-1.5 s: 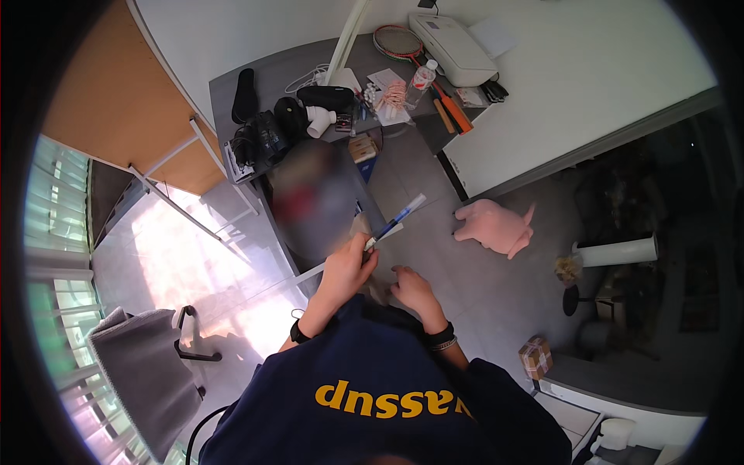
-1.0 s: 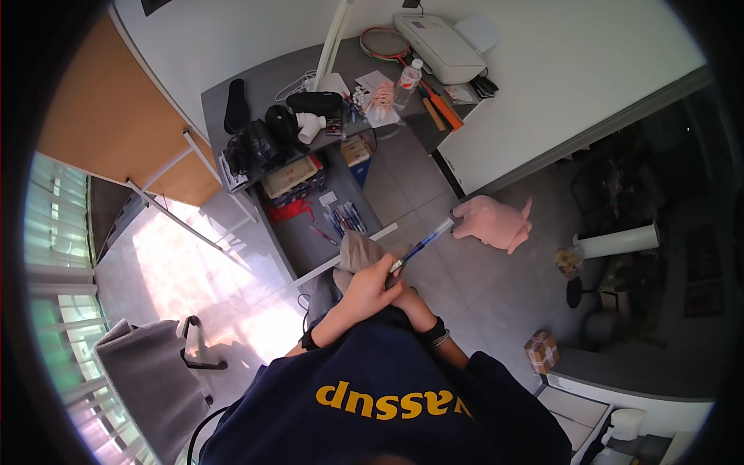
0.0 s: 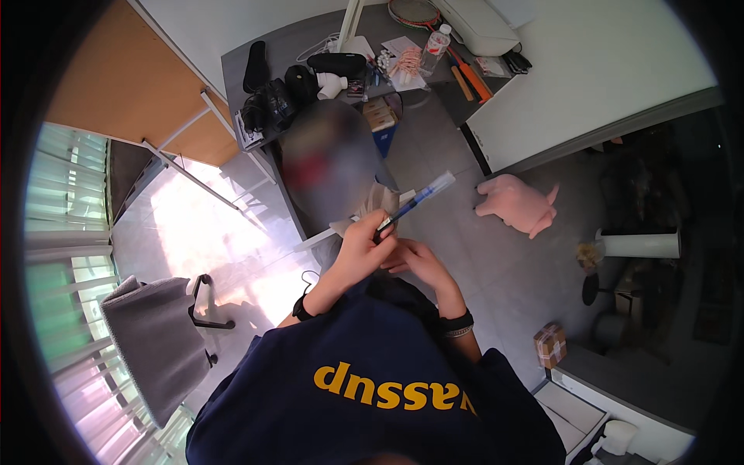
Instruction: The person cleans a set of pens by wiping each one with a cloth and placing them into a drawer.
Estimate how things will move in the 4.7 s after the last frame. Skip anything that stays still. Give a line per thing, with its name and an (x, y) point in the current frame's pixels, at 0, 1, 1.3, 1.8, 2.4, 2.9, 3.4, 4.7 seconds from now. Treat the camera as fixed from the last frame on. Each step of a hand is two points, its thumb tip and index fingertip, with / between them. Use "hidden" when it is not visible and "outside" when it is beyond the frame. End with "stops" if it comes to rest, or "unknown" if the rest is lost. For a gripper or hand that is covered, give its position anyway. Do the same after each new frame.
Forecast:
blue pen with clear cap: (414, 202) (482, 275) (482, 253) (445, 243) (440, 230) (431, 227) (430, 230) hidden
grey-brown cleaning cloth: (372, 209) (384, 237) (419, 224) (479, 245) (464, 237) (457, 235) (451, 237) (421, 242)
left hand: (391, 236)/(382, 235) (445, 273)/(444, 264) (450, 280)/(440, 272) (421, 259)/(407, 262) (418, 252)/(403, 255) (414, 244)/(399, 251) (416, 252)/(401, 262) (416, 259)/(414, 263)
right hand: (394, 246)/(384, 248) (418, 261)/(416, 244) (437, 262)/(430, 246) (503, 254)/(495, 233) (471, 247)/(480, 228) (442, 228)/(457, 208) (451, 233)/(460, 216) (417, 250)/(425, 231)

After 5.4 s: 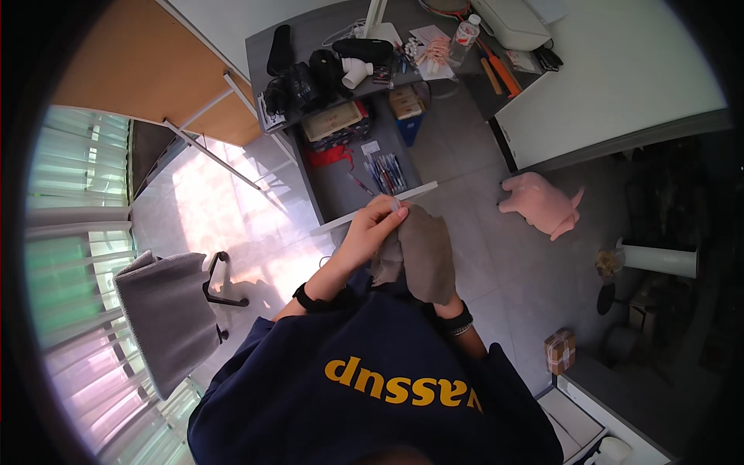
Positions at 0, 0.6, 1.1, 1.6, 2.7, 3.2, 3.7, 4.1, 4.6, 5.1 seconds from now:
blue pen with clear cap: (395, 209) (391, 195) (430, 178) (452, 205) (434, 194) (423, 134) (395, 100) (395, 106) (389, 69) (396, 68)
grey-brown cleaning cloth: (416, 250) (420, 255) (448, 252) (452, 264) (458, 210) (449, 183) (477, 208) (500, 204) (551, 194) (542, 174)
left hand: (403, 211)/(410, 211) (376, 159)/(390, 168) (415, 133)/(422, 151) (454, 219)/(458, 200) (441, 208)/(449, 198) (425, 163)/(417, 157) (405, 132)/(395, 138) (391, 130)/(388, 136) (383, 87)/(384, 94) (378, 86)/(377, 87)
right hand: (408, 248)/(413, 219) (407, 240)/(406, 228) (438, 248)/(440, 231) (449, 249)/(455, 228) (447, 189)/(440, 181) (424, 167)/(425, 161) (464, 193)/(470, 182) (491, 187)/(496, 179) (550, 171)/(550, 168) (540, 157)/(537, 155)

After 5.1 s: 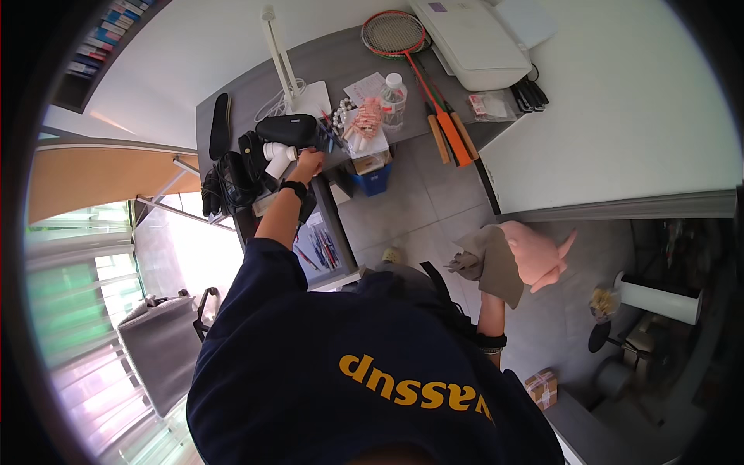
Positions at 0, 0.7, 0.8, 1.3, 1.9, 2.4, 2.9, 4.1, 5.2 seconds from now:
grey-brown cleaning cloth: (491, 263) (454, 245) (445, 244) (363, 259) (360, 278) (366, 280) (369, 277) (350, 270) (355, 283)
red pen with clear cap: (306, 257) (306, 257) (306, 257) (306, 257) (306, 257) (303, 253) (314, 261) (305, 294) (284, 315)
left hand: (321, 154)/(321, 154) (313, 211)/(310, 202) (308, 226)/(308, 219) (290, 279)/(291, 281) (322, 272)/(316, 285) (313, 265)/(310, 274) (321, 273)/(327, 280) (315, 303)/(316, 321) (293, 313)/(296, 322)
right hand: (490, 243)/(490, 237) (446, 224)/(440, 224) (430, 228)/(427, 227) (348, 259)/(355, 261) (359, 269)/(358, 259) (384, 272)/(375, 259) (386, 271)/(379, 257) (345, 263)/(357, 240) (345, 270)/(352, 242)

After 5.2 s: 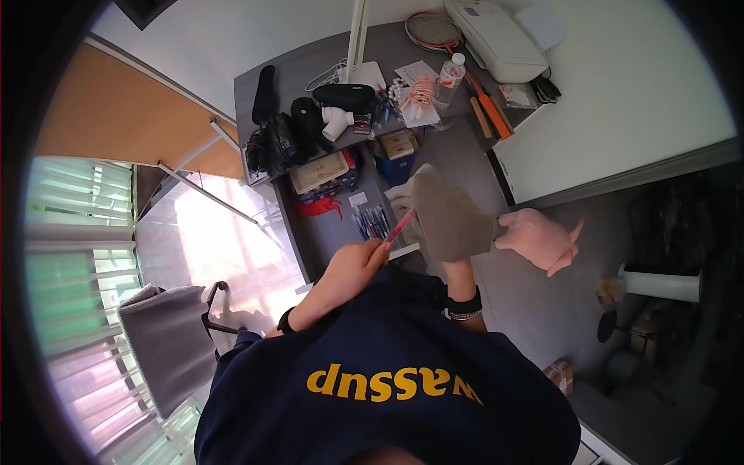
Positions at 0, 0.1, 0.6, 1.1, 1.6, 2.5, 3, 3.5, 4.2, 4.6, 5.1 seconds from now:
grey-brown cleaning cloth: (444, 216) (439, 218) (395, 224) (401, 246) (389, 266) (420, 256) (417, 248) (427, 252) (441, 253) (454, 255) (457, 256)
red pen with clear cap: (399, 228) (393, 229) (390, 211) (371, 219) (335, 254) (325, 244) (362, 244) (371, 244) (380, 254) (395, 258) (406, 263)
left hand: (388, 243)/(382, 260) (381, 244)/(376, 263) (387, 240)/(388, 262) (328, 235)/(337, 239) (347, 232)/(352, 227) (298, 217)/(309, 214) (329, 227)/(340, 226) (342, 231)/(349, 225) (358, 246)/(362, 235) (373, 257)/(380, 245) (382, 266)/(388, 253)
right hand: (438, 201)/(440, 178) (424, 205)/(426, 182) (391, 222)/(393, 198) (389, 214)/(382, 209) (364, 257)/(357, 244) (417, 255)/(415, 233) (409, 249)/(415, 219) (425, 224)/(411, 216) (425, 250)/(431, 223) (443, 250)/(454, 226) (445, 248)/(453, 224)

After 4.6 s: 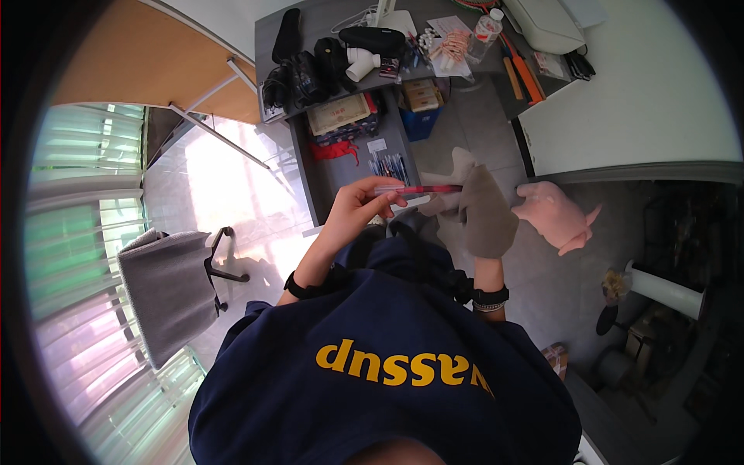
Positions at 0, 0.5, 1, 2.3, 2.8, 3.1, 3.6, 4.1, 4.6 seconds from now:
grey-brown cleaning cloth: (477, 206) (480, 207) (486, 210) (444, 204) (480, 207) (475, 206) (494, 188) (528, 149) (515, 135)
red pen with clear cap: (421, 189) (433, 193) (434, 198) (455, 184) (447, 196) (423, 180) (469, 118) (534, 134) (519, 118)
left hand: (392, 194)/(401, 184) (402, 203)/(410, 190) (407, 208)/(412, 198) (423, 204)/(426, 218) (415, 209)/(413, 220) (391, 160)/(394, 182) (473, 160)/(472, 157) (516, 175)/(511, 181) (495, 150)/(491, 160)
right hand: (466, 199)/(480, 175) (469, 197)/(480, 173) (473, 202)/(483, 180) (426, 219)/(438, 199) (467, 192)/(490, 176) (466, 199)/(485, 178) (483, 184)/(494, 162) (521, 160)/(528, 142) (504, 137)/(506, 122)

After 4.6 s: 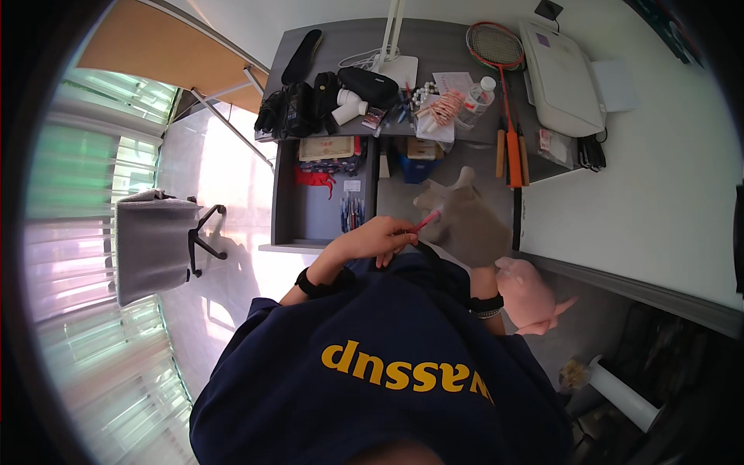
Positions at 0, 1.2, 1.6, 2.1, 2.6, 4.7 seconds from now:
grey-brown cleaning cloth: (467, 220) (508, 283) (507, 274) (492, 274) (466, 260) (463, 196)
red pen with clear cap: (425, 221) (401, 113) (402, 111) (402, 111) (402, 111) hidden
left hand: (415, 238)/(413, 245) (395, 120)/(393, 118) (396, 123)/(388, 112) (366, 131)/(370, 125) (345, 207)/(346, 213) (408, 199)/(410, 185)
right hand: (456, 218)/(462, 204) (502, 270)/(507, 263) (498, 262)/(502, 258) (481, 260)/(482, 257) (446, 255)/(446, 253) (437, 197)/(447, 172)

